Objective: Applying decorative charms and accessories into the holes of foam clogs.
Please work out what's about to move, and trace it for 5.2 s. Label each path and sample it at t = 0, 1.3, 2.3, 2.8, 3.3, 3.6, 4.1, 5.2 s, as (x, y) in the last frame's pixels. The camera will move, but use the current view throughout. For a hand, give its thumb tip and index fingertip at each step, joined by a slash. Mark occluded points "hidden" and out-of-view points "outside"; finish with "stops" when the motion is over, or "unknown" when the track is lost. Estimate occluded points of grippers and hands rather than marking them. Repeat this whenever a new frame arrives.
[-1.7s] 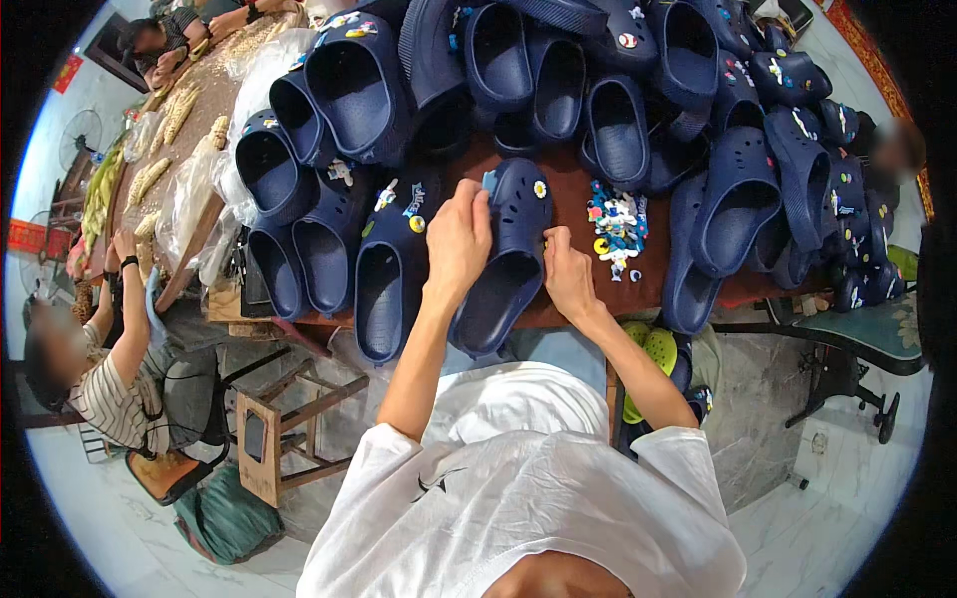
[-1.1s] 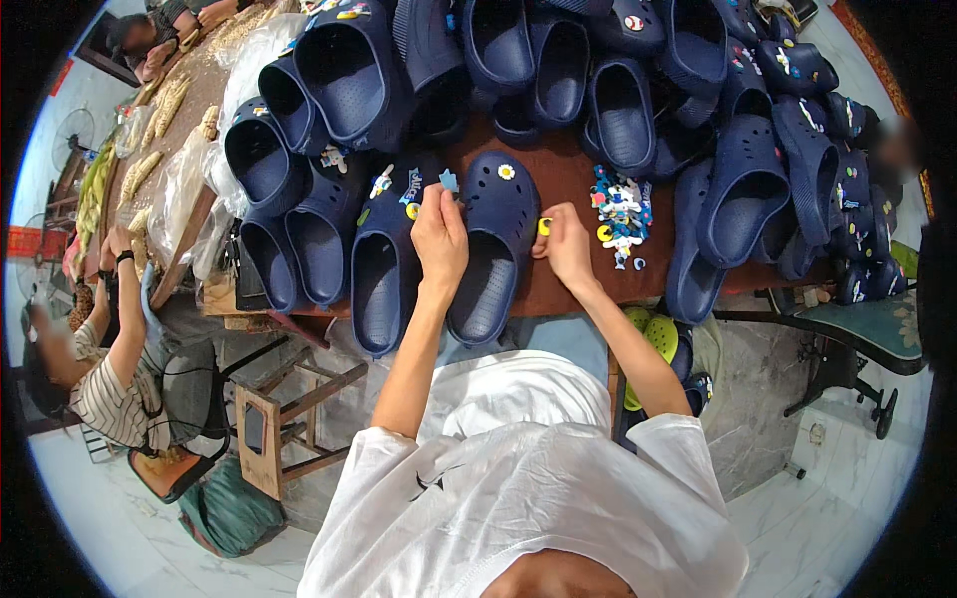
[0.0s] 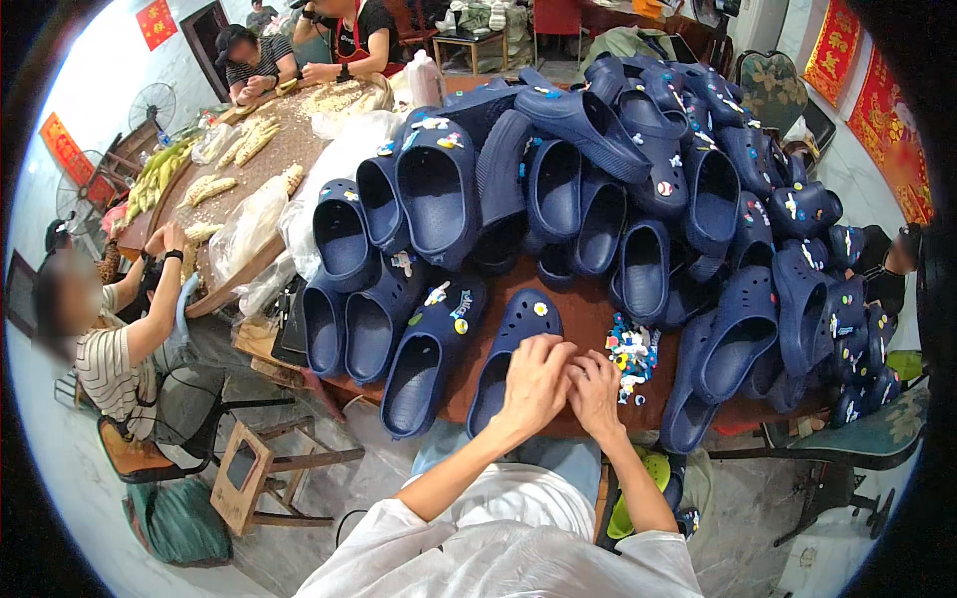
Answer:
navy foam clog: (510, 356) (521, 372) (519, 375) (514, 376) (612, 331) (746, 279) (747, 259) (747, 259)
navy clog with Alice banner: (432, 351) (432, 351) (437, 346) (453, 347) (456, 355) (458, 356) (488, 373) (492, 374)
left hand: (564, 372)/(571, 348) (525, 354)/(523, 333) (450, 372)/(432, 350) (470, 381)/(459, 365) (478, 369)/(467, 357) (478, 355)/(475, 345) (516, 384)/(509, 371) (486, 348)/(475, 323)
right hand: (571, 385)/(573, 368) (559, 311)/(565, 316) (519, 406)/(555, 363) (494, 458)/(523, 430) (580, 442)/(610, 412) (736, 333)/(735, 326) (738, 316)/(738, 310) (606, 375)/(616, 360)

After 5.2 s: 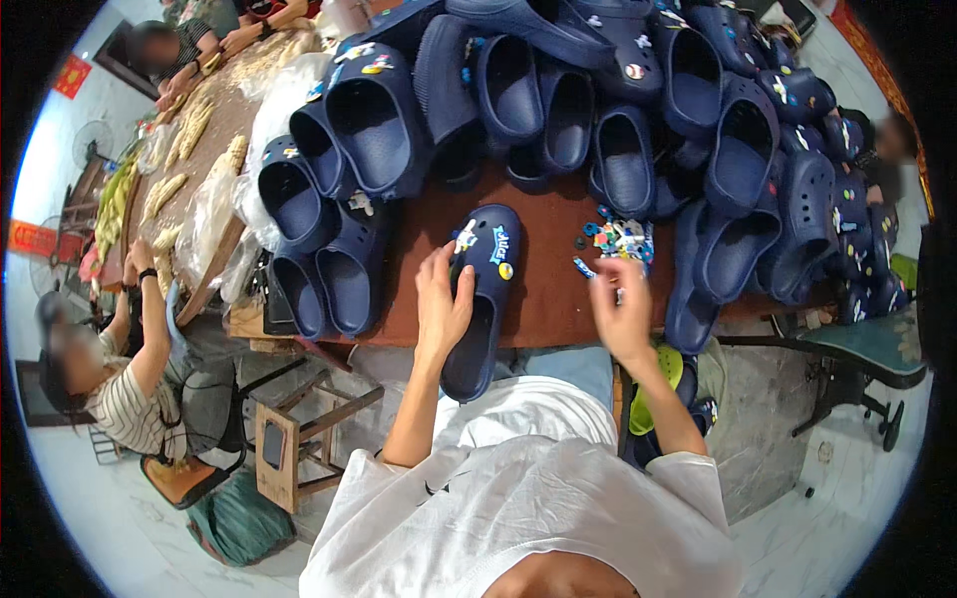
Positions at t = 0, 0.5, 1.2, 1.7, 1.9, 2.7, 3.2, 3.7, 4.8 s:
round yellow charm: hidden hidden hidden hidden hidden (609, 271) (507, 307) (482, 320) (481, 319)
blue Alice banner charm: (583, 269) (583, 269) (562, 264) (547, 260) (537, 260) (538, 289) stops
left hand: (468, 271)/(452, 246) (484, 271)/(455, 245) (495, 316)/(473, 265) (466, 335)/(459, 312) (479, 349)/(477, 336) (459, 310)/(463, 299) (486, 330)/(481, 309) (486, 342)/(489, 335) (480, 326)/(483, 321)
right hand: (601, 280)/(609, 263) (503, 261)/(527, 250) (558, 269)/(561, 255) (556, 270)/(556, 259) (538, 269)/(540, 257) (605, 277)/(612, 263) (518, 302)/(512, 299) (487, 315)/(490, 309) (489, 326)/(492, 319)

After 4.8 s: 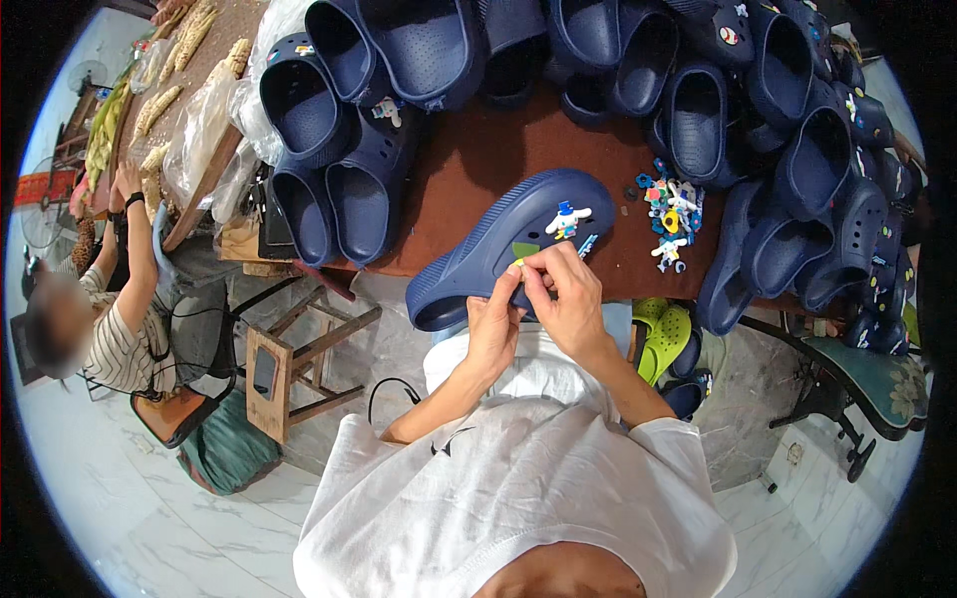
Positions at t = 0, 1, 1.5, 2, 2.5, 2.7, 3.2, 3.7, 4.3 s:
navy clog with Alice banner: (508, 251) (506, 250) (507, 242) (500, 233) (500, 234) (502, 234) (497, 240) (500, 248) (496, 252)
round yellow charm: (519, 265) (475, 250) (471, 241) (464, 235) (463, 237) (467, 232) (462, 233) (467, 251) (470, 249)
pile of colorful charms: (673, 212) (673, 212) (654, 197) (615, 204) stops
left hand: (514, 270)/(517, 264) (469, 243)/(483, 240) (460, 245)/(477, 240) (450, 247)/(466, 237) (453, 246)/(470, 237) (463, 247)/(477, 238) (498, 237)/(507, 230) (508, 270)/(505, 251) (511, 266)/(513, 253)
right hand: (527, 274)/(532, 267) (639, 227)/(662, 206) (650, 198)/(676, 185) (646, 186)/(665, 175) (632, 183)/(642, 168) (646, 194)/(645, 175) (652, 271)/(655, 249) (643, 249)/(643, 238) (559, 233)/(541, 211)

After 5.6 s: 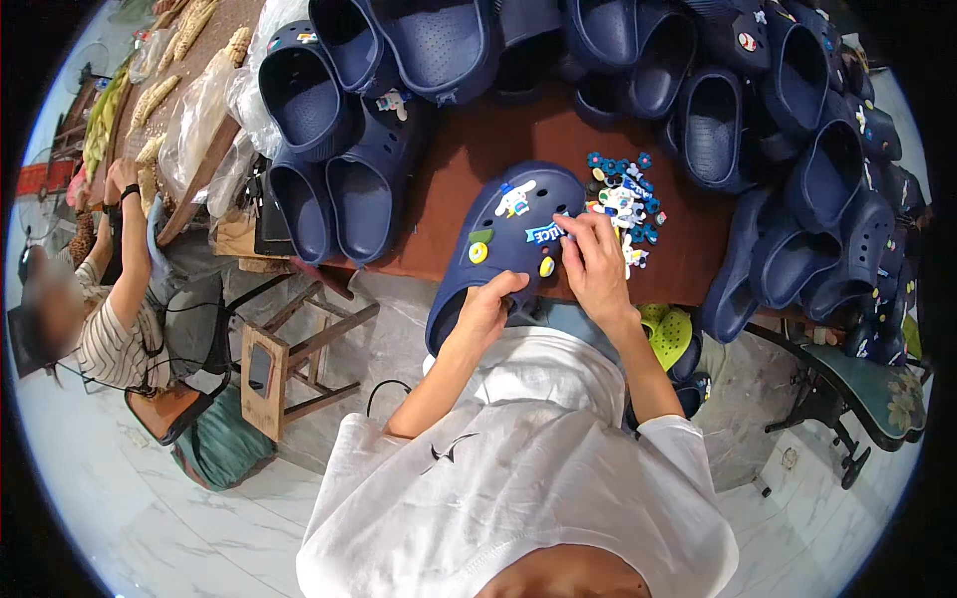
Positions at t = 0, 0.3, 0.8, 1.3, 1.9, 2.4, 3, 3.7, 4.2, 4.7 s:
round yellow charm: (478, 253) (478, 254) (479, 255) (486, 263) (492, 267) (478, 259) stops
small pale round charm: hidden hidden (536, 187) (550, 196) (551, 201) (541, 195) stops
small gray-blue figure charm: hidden hidden hidden hidden hidden hidden hidden (643, 260) (581, 224) (560, 212)
left hand: (523, 275)/(522, 254) (522, 281)/(520, 257) (524, 281)/(523, 252) (533, 293)/(529, 265) (537, 295)/(534, 276) (523, 283)/(523, 258) (512, 281)/(515, 255) (514, 289)/(521, 255) (516, 292)/(523, 252) (519, 296)/(527, 258)
right hand: (567, 241)/(561, 218) (572, 219)/(573, 207) (550, 202)/(545, 190) (551, 207)/(553, 165) (553, 210)/(544, 165) (555, 198)/(554, 163) (563, 234)/(565, 217) (636, 267)/(646, 256) (591, 225)/(589, 216) (565, 211)/(572, 198)

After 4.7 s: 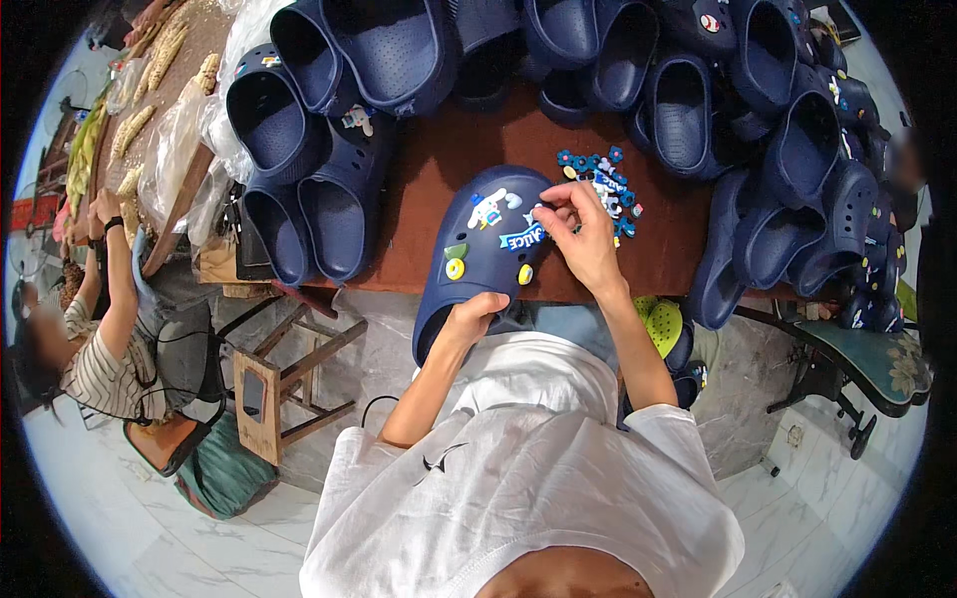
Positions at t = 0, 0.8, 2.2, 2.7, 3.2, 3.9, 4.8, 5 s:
small pale round charm: (513, 200) (504, 201) (519, 205) (514, 202) (512, 202) (529, 209) stops
small gray-blue figure charm: (534, 214) (527, 217) (539, 221) (535, 217) (533, 215) (548, 225) stops
small pink charm: hidden hidden (628, 234) (625, 237) (569, 254) (529, 268) stops
left hand: (499, 302)/(505, 263) (494, 304)/(500, 270) (473, 282)/(473, 262) (477, 283)/(475, 260) (505, 295)/(490, 267) (516, 302)/(509, 280) (519, 309)/(509, 285) (519, 309)/(509, 286)
right hand: (538, 212)/(545, 198) (531, 210)/(538, 174) (631, 244)/(633, 229) (623, 244)/(627, 233) (575, 262)/(575, 249) (545, 270)/(534, 260) (533, 270)/(545, 270) (533, 267)/(547, 269)

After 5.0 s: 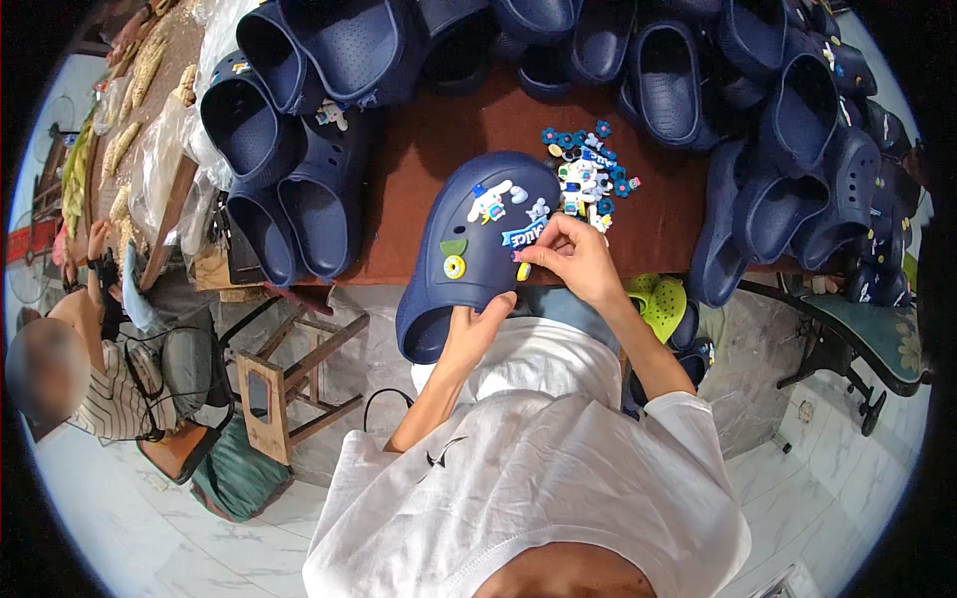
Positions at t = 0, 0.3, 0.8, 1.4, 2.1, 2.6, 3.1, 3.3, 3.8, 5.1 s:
navy clog with Alice banner: (477, 251) (473, 249) (474, 249) (475, 250) (473, 250) (479, 258) (475, 262) (475, 262) (474, 266) (464, 278)
round yellow charm: (453, 266) (441, 264) (439, 263) (436, 262) (441, 262) (471, 276) (485, 274) (484, 274) (491, 276) (505, 280)
small pale round charm: (519, 194) (501, 189) (499, 189) (497, 189) (505, 191) (540, 207) hidden hidden hidden hidden
small gray-blue figure charm: (537, 211) (524, 204) (522, 204) (520, 203) (528, 208) (555, 226) hidden hidden hidden hidden
small pink charm: (517, 256) (509, 251) (506, 254) (503, 250) (510, 255) (533, 268) hidden hidden hidden hidden
blue flower charm: hidden hidden (606, 206) (606, 206) (621, 191) (563, 228) (494, 239) (492, 239) (492, 244) (504, 239)
left hand: (512, 297)/(501, 273) (496, 288)/(489, 263) (491, 288)/(485, 262) (484, 280)/(475, 254) (474, 277)/(479, 255) (511, 297)/(509, 268) (518, 301)/(520, 272) (518, 302)/(521, 273) (525, 305)/(529, 274) (529, 309)/(527, 286)
right hand: (523, 252)/(538, 253) (520, 253)/(524, 247) (503, 263)/(512, 248) (590, 233)/(587, 223) (632, 199)/(639, 186) (563, 239)/(567, 217) (516, 247)/(493, 227) (515, 251)/(491, 227) (509, 244)/(496, 229) (512, 241)/(482, 188)

